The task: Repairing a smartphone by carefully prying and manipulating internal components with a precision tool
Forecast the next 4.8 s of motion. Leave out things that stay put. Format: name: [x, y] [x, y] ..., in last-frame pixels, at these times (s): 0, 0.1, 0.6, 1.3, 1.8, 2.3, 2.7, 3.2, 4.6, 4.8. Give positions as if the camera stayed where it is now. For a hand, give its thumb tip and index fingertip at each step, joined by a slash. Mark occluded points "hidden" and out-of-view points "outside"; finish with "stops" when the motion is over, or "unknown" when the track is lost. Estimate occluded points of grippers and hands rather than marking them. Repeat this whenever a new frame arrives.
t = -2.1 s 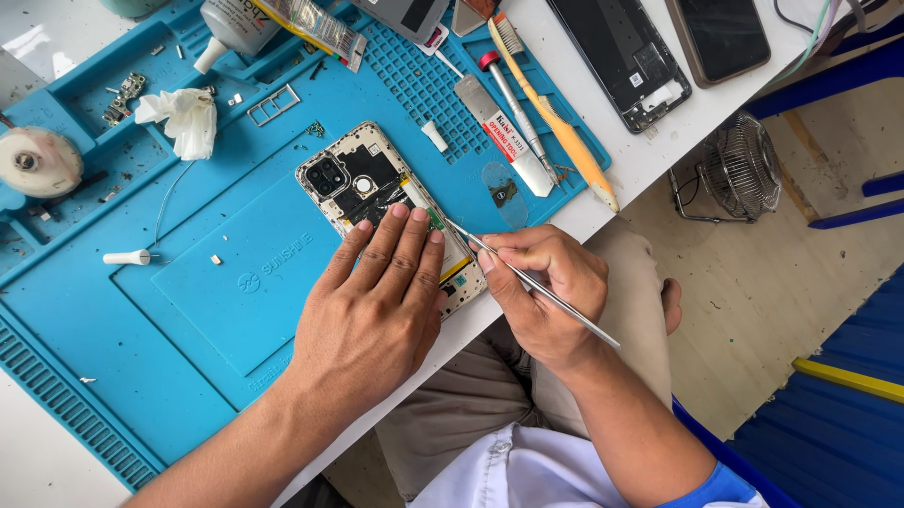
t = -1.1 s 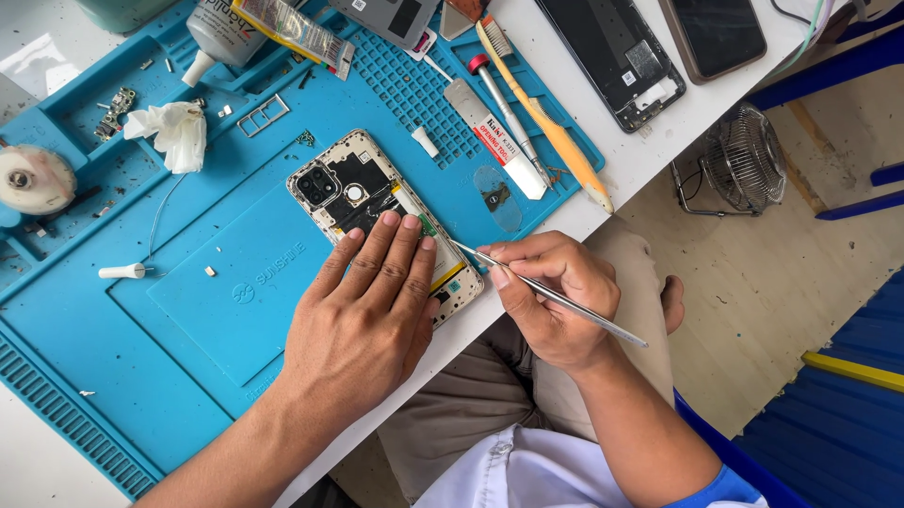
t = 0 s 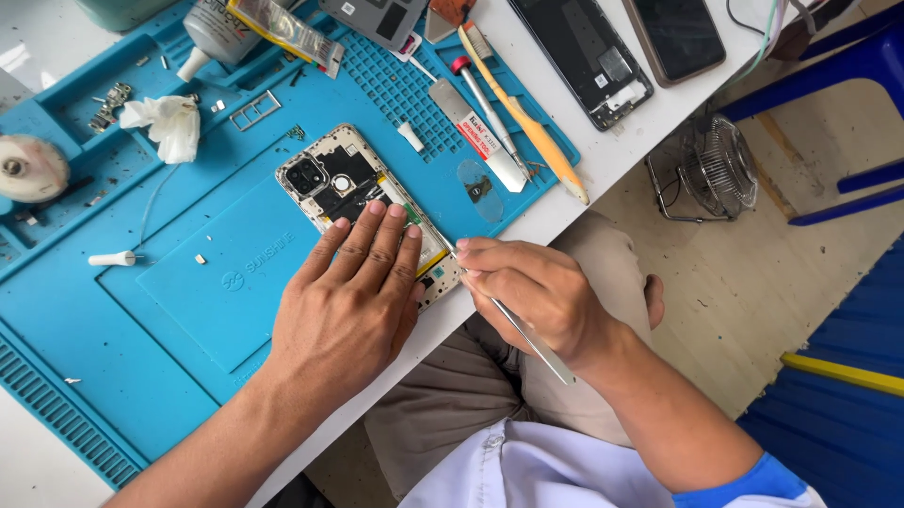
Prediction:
silver metal tweezers: [504, 308] [496, 306] [485, 291] [498, 308] [498, 305] [499, 294] [498, 299] [508, 286] [511, 278] [507, 278]
right hand: [470, 274]/[476, 281] [466, 268]/[474, 276] [455, 256]/[457, 260] [462, 275]/[471, 283] [457, 268]/[468, 279] [456, 263]/[468, 274] [455, 269]/[468, 278] [458, 264]/[473, 267] [473, 260]/[487, 261] [470, 260]/[480, 260]

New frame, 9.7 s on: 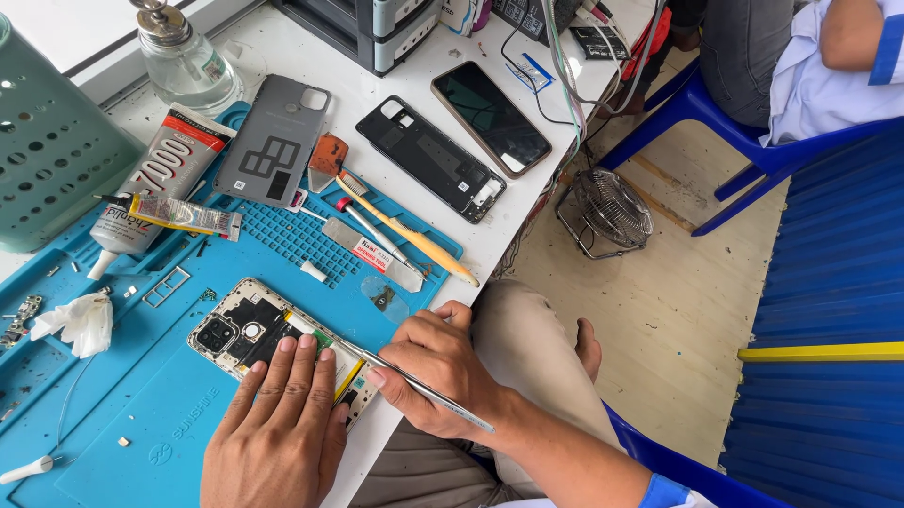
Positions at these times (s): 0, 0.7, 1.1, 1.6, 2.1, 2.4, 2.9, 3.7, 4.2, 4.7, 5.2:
silver metal tweezers: [415, 382] [419, 384] [438, 388] [428, 387] [417, 384] [413, 389] [402, 395] [407, 389] [421, 376] [418, 377] [411, 383]
right hand: [375, 371]/[395, 376] [383, 371]/[397, 376] [402, 373]/[406, 378] [382, 366]/[407, 381] [372, 364]/[400, 379] [366, 368]/[398, 381] [357, 371]/[395, 381] [360, 367]/[398, 377] [374, 359]/[406, 370] [369, 363]/[401, 374] [364, 365]/[401, 372]

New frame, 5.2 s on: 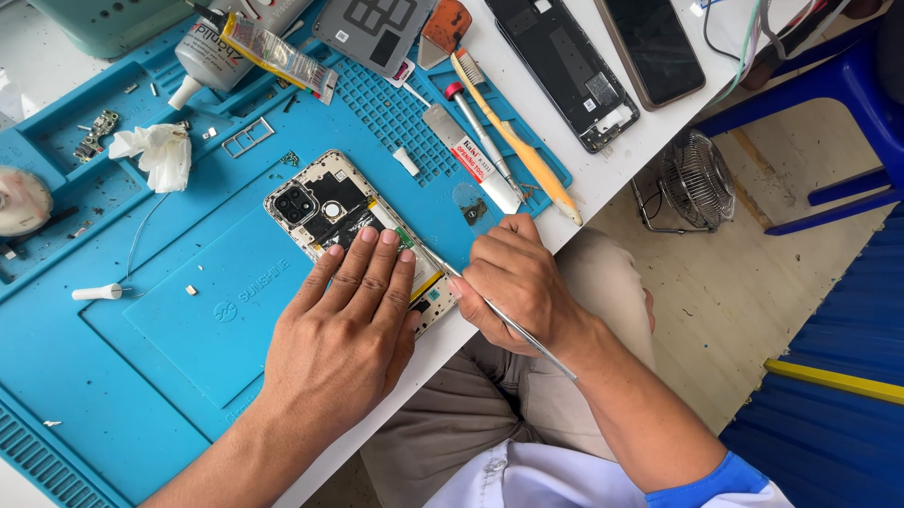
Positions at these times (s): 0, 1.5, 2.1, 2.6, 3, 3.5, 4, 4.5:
silver metal tweezers: [499, 310] [502, 302] [512, 299] [509, 298] [510, 305] [505, 302] [509, 305] [517, 305]
right hand: [454, 278]/[488, 296] [461, 275]/[488, 291] [479, 284]/[474, 274] [475, 285]/[471, 272] [471, 285]/[473, 279] [470, 286]/[470, 273] [470, 285]/[466, 275] [482, 284]/[470, 272]

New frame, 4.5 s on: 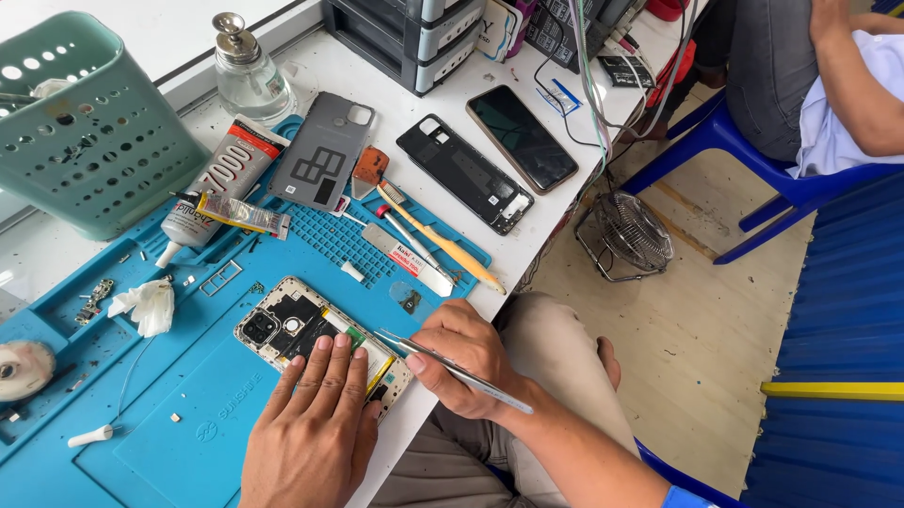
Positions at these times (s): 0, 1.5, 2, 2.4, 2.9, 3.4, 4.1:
silver metal tweezers: [453, 370] [472, 352] [492, 330] [492, 341] [461, 359] [450, 363] [439, 372]
right hand: [417, 357]/[414, 351] [432, 347]/[425, 348] [464, 330]/[445, 314] [457, 340]/[448, 330] [419, 355]/[428, 349] [408, 356]/[417, 351] [402, 358]/[411, 356]

